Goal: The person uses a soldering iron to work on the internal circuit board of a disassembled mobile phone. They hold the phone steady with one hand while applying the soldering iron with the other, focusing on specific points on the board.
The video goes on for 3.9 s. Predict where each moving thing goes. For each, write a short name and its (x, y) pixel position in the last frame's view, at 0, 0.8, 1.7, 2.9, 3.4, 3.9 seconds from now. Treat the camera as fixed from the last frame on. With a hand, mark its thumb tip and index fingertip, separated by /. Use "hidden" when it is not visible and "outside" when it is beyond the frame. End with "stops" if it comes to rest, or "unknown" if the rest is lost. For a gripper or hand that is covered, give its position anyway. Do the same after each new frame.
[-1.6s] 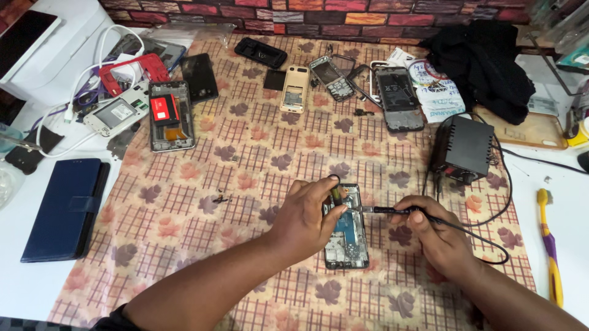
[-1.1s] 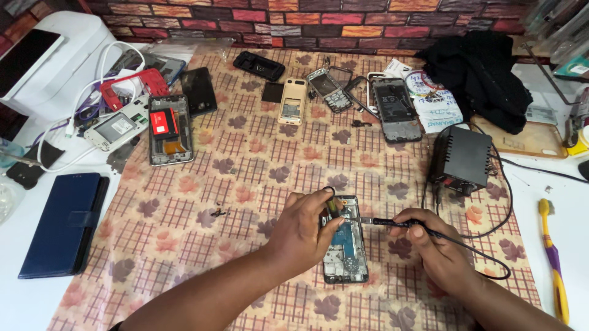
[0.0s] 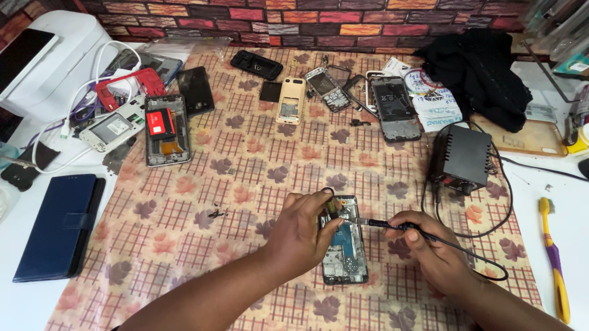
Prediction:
black soldering iron: (384, 224) (377, 239) (379, 232) (383, 224) stops
right hand: (410, 232)/(394, 224) (393, 258)/(384, 242) (399, 250)/(386, 235) (407, 234)/(393, 225) (405, 234)/(392, 228) (402, 233)/(387, 230)

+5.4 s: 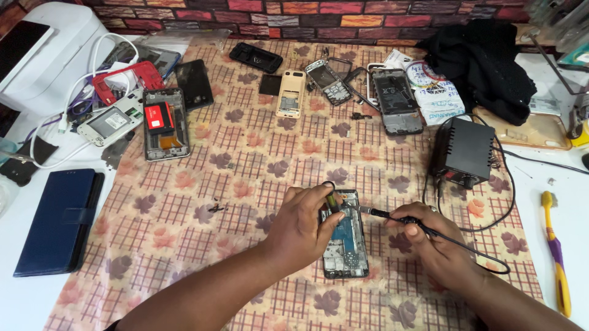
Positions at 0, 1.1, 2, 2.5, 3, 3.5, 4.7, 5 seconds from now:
black soldering iron: (385, 214) (380, 221) (388, 214) (388, 214) (379, 227) (391, 210) stops
right hand: (410, 227)/(396, 218) (397, 240)/(388, 225) (412, 223)/(400, 214) (412, 222)/(400, 215) (392, 251)/(388, 233) (418, 215)/(404, 208) (414, 219)/(401, 210) (412, 220)/(400, 211)

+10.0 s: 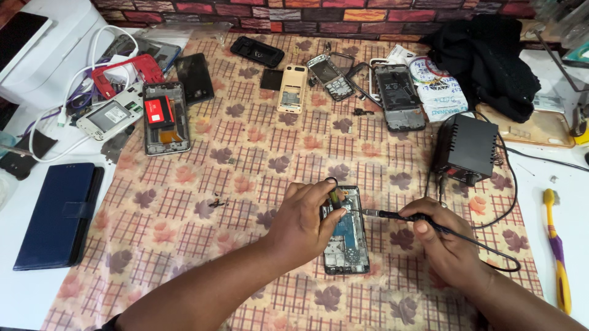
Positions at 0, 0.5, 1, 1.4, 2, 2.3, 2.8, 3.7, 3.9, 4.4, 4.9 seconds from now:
black soldering iron: (392, 215) (392, 214) (389, 215) (390, 215) (390, 215) (389, 217) (388, 218) (375, 237) (379, 230) (384, 223) (381, 224)
right hand: (419, 223)/(407, 212) (419, 222)/(405, 212) (416, 223)/(403, 214) (416, 223)/(403, 216) (417, 223)/(404, 215) (416, 224)/(403, 218) (415, 226)/(402, 218) (383, 272)/(383, 247) (392, 255)/(385, 235) (406, 239)/(393, 225) (401, 243)/(392, 225)

